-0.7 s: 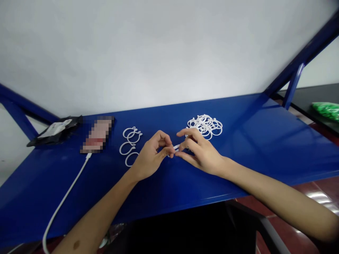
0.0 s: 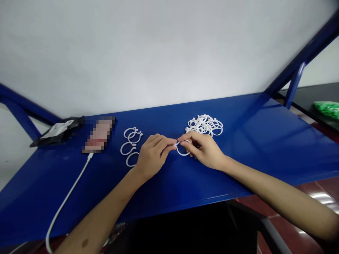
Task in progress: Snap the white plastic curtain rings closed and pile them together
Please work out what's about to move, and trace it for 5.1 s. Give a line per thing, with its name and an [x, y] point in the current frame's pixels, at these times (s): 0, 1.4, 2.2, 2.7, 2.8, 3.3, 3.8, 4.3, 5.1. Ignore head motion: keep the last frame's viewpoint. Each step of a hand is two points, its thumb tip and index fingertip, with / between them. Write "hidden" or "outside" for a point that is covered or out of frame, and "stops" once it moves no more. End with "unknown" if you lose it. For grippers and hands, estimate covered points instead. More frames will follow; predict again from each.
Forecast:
white plastic curtain ring: [183, 148] [197, 129] hidden hidden hidden hidden hidden hidden hidden
white plastic curtain ring: [134, 138] [138, 137] [163, 147] [175, 146] [174, 147] [198, 111] hidden hidden hidden
white plastic curtain ring: [129, 133] [129, 133] [129, 133] [129, 133] [129, 133] [129, 133] [151, 132] [167, 142] [204, 142]
left hand: [175, 145]/[175, 145] [146, 133]/[142, 133] [167, 138]/[163, 141] [172, 143]/[171, 149] [173, 145]/[173, 151] [140, 129]/[134, 122] [156, 135]/[156, 134] [166, 139]/[168, 141] [142, 165]/[139, 156]
right hand: [182, 144]/[179, 143] [196, 124]/[193, 121] [177, 150]/[173, 140] [180, 151]/[178, 152] [180, 156]/[179, 156] [203, 122]/[198, 117] [192, 131]/[185, 122] [171, 143]/[170, 141] [208, 141]/[206, 139]

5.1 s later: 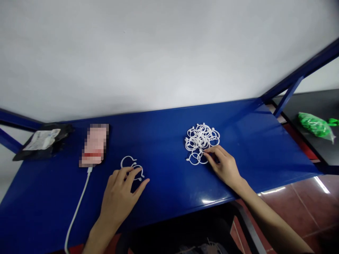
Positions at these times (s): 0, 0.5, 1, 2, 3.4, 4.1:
white plastic curtain ring: [137, 173] [148, 165] [165, 166] [207, 154] hidden hidden
white plastic curtain ring: [128, 164] [128, 164] [128, 164] [128, 164] [169, 171] [176, 166]
left hand: [146, 178]/[141, 168] [151, 174]/[154, 169] unknown
right hand: [206, 154]/[204, 152] [200, 154]/[198, 153] [169, 161]/[164, 157] [209, 151]/[206, 148] [173, 168]/[171, 166] [178, 164]/[174, 163]

